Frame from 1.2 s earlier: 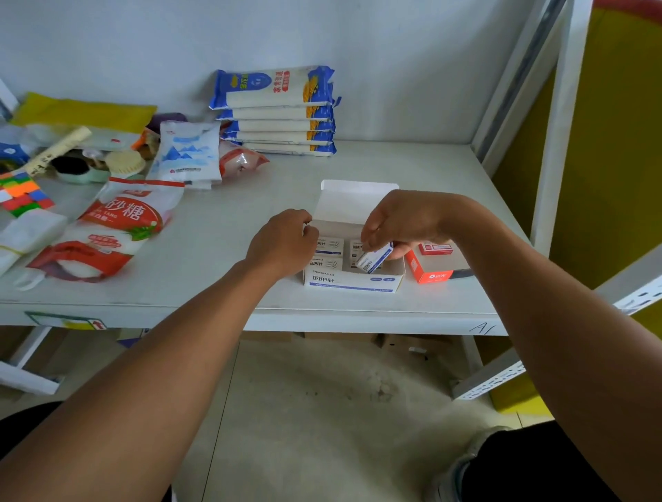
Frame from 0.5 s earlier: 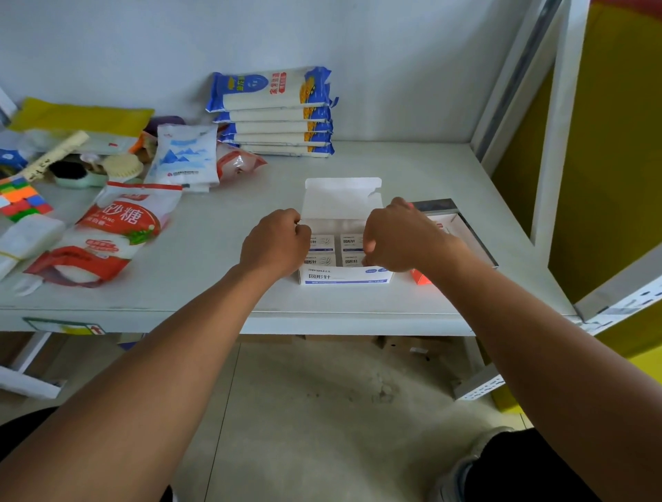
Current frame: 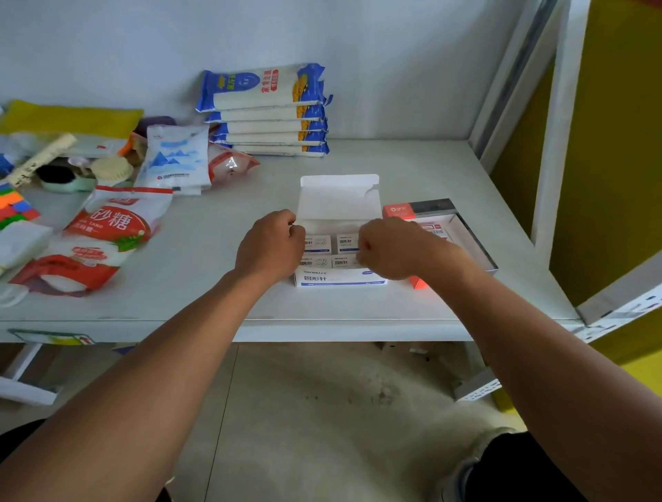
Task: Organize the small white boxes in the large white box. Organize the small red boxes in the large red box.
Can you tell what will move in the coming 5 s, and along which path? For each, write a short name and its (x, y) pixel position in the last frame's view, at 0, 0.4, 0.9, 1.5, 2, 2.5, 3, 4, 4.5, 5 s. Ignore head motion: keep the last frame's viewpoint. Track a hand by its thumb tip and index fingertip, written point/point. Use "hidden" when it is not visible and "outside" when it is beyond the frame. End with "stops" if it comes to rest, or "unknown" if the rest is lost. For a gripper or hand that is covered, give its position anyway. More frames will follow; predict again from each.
small white box: (346, 262) (348, 261) (330, 252) stops
large white box with hinged lid: (339, 249) (340, 246) (324, 240) (362, 239) stops
small red box: (434, 228) (434, 228) (434, 228) (434, 228) (426, 245) (423, 232) (409, 244) (401, 246) (395, 238) (392, 234)
small red box: hidden hidden (432, 248) (417, 268) (419, 281) stops
left hand: (292, 223)/(296, 231) (291, 223)/(294, 228) (273, 209)/(272, 212) (388, 227)/(386, 225) (350, 214)/(350, 218) stops
right hand: (365, 251)/(368, 251) (370, 232)/(364, 232) (454, 217)/(455, 228) (414, 281)/(415, 248) (398, 260)/(410, 252) (414, 244)/(411, 231) (406, 255)/(398, 234) (407, 253)/(401, 237) (400, 253)/(412, 244) (401, 275)/(404, 259)

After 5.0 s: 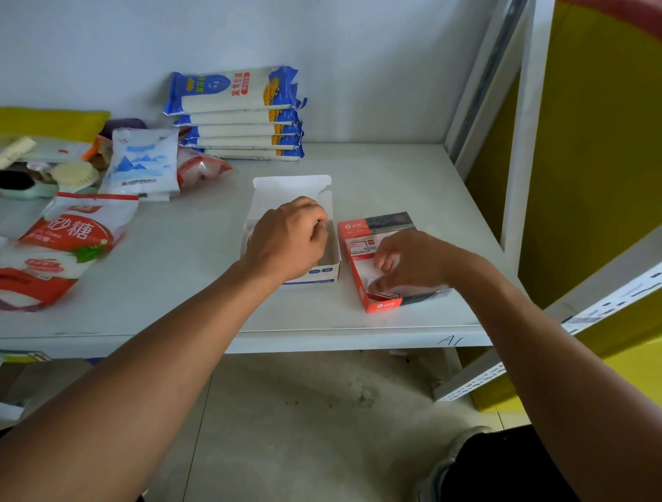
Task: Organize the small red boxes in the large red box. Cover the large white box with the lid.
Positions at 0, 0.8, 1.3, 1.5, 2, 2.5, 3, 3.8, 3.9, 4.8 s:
large white box with hinged lid: (327, 249) (327, 249) (327, 249) (327, 249) (327, 249) (327, 249) (327, 249) (285, 255) (284, 254) (298, 240)
small red box: (383, 292) (404, 258) (397, 247) (396, 249) (394, 240) (392, 238) (382, 239) hidden hidden hidden
large red open box: (391, 263) (391, 263) (391, 263) (391, 263) (390, 256) (390, 254) (385, 256) (379, 256) stops
left hand: (319, 222)/(321, 228) (321, 224)/(323, 227) (318, 222)/(321, 226) (321, 222)/(323, 226) (318, 221)/(322, 224) (314, 218)/(317, 221) (259, 206)/(259, 192) (225, 232)/(253, 224) (227, 241)/(253, 231) (278, 236)/(272, 224)
right hand: (369, 284)/(374, 267) (412, 263)/(398, 246) (406, 249)/(403, 234) (406, 251)/(402, 238) (401, 252)/(407, 232) (400, 237)/(404, 222) (387, 225)/(391, 215) (346, 232)/(323, 224) (336, 241)/(322, 228) (335, 256)/(347, 233)

